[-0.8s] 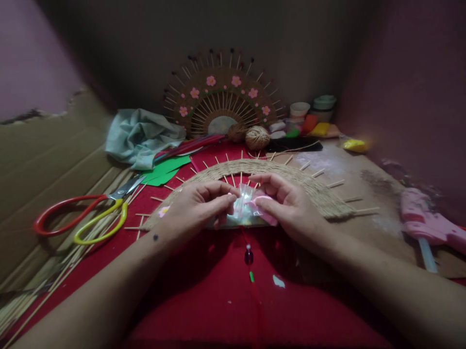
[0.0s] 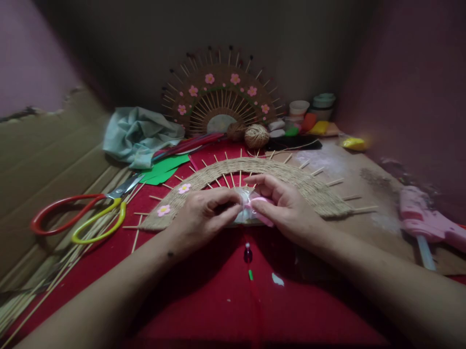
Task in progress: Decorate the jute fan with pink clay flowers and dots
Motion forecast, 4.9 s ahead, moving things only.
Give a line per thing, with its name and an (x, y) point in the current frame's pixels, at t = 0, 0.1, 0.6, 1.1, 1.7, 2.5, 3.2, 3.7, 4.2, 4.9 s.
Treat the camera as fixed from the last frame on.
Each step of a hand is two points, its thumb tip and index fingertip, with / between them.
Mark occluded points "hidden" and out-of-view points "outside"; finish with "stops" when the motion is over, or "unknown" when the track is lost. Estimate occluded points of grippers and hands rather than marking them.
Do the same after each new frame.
plastic bag of pink clay: (259, 208) (260, 208) (262, 207) (263, 207) (262, 208) (262, 207) (266, 199) (288, 171) (314, 154) (322, 161)
small pink clay petal: hidden (239, 200) (228, 191) (222, 189) (217, 184) (209, 180) (216, 182) (206, 172) (138, 141) (183, 170)
left hand: (242, 207)/(244, 212) (238, 201)/(237, 207) (230, 195)/(237, 188) (225, 190)/(226, 188) (219, 182)/(227, 188) (217, 180)/(213, 177) (222, 180)/(223, 184) (214, 174)/(216, 179) (153, 143)/(154, 147) (187, 169)/(191, 169)
right hand: (251, 202)/(244, 185) (252, 201)/(245, 184) (252, 200)/(247, 184) (251, 200)/(247, 183) (251, 200)/(247, 183) (251, 199)/(250, 183) (259, 190)/(256, 173) (278, 162)/(279, 154) (311, 150)/(299, 146) (216, 165)/(210, 167)

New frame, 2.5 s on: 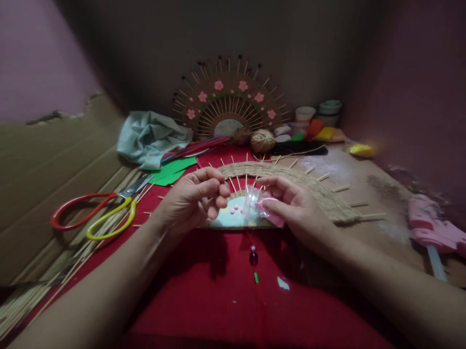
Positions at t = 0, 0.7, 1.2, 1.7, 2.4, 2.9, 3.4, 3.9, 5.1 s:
plastic bag of pink clay: (269, 210) (273, 202) (295, 176) (321, 159) (329, 167) stops
small pink clay petal: (221, 182) (227, 184) (218, 175) (158, 144) (193, 172) (207, 177) stops
left hand: (228, 183)/(223, 180) (231, 182)/(231, 186) (224, 176)/(225, 181) (168, 146)/(169, 150) (195, 171)/(199, 171) (207, 176)/(210, 177) (206, 178)/(210, 184) (201, 178)/(205, 181) (203, 178)/(206, 180)
right hand: (259, 202)/(257, 186) (266, 193)/(264, 177) (286, 167)/(286, 158) (317, 155)/(306, 152) (224, 168)/(217, 170) (243, 187)/(235, 187) (255, 189)/(246, 187) (257, 186)/(248, 186) (251, 195)/(245, 196)

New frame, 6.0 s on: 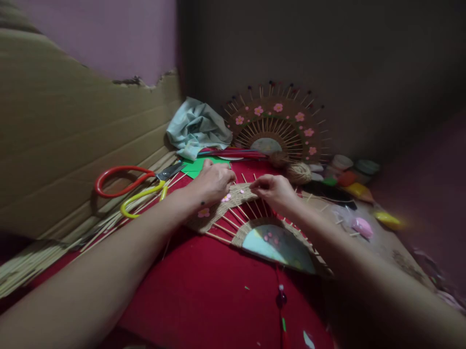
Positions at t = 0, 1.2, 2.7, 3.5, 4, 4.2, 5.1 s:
small pink clay petal: (276, 240) (276, 240) (247, 190) stops
small pink clay petal: (269, 235) (269, 235) (269, 235) (269, 235) (269, 235) (269, 235) (266, 204)
right hand: (254, 189)/(249, 190) (260, 189)/(251, 189) (250, 188)/(248, 190) (253, 188)/(246, 191) (254, 189)/(247, 192) (255, 187)/(249, 189) (266, 206)/(264, 208)

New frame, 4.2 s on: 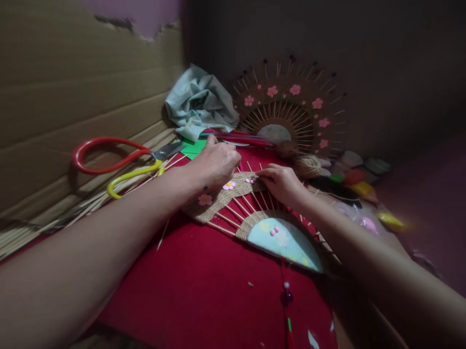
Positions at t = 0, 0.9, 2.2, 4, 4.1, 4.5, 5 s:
small pink clay petal: (277, 230) (274, 197) (249, 180) hidden hidden hidden hidden
small pink clay petal: (272, 233) (272, 233) (272, 233) (248, 177) stops
right hand: (262, 177)/(254, 178) (274, 198)/(272, 200) (250, 174)/(254, 187) (248, 176)/(245, 178) (250, 176)/(244, 179) (254, 176)/(244, 180) (255, 176)/(244, 179)

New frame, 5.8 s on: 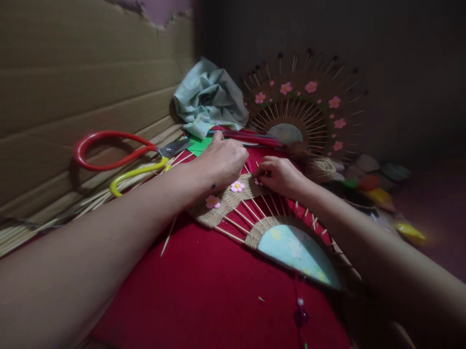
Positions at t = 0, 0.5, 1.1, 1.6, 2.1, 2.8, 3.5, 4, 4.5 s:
left hand: (242, 162)/(236, 169) (245, 170)/(240, 176) (250, 176)/(251, 181) (261, 178)/(256, 183) (256, 176)/(253, 181) (258, 176)/(253, 183) (257, 177)/(255, 183) (255, 176)/(255, 181) (235, 164)/(232, 168)
right hand: (261, 178)/(255, 180) (262, 178)/(254, 180) (266, 174)/(257, 174) (262, 177)/(256, 177) (264, 178)/(258, 176) (261, 179)/(258, 178) (264, 179)/(257, 177) (265, 176)/(261, 178) (264, 168)/(262, 166)

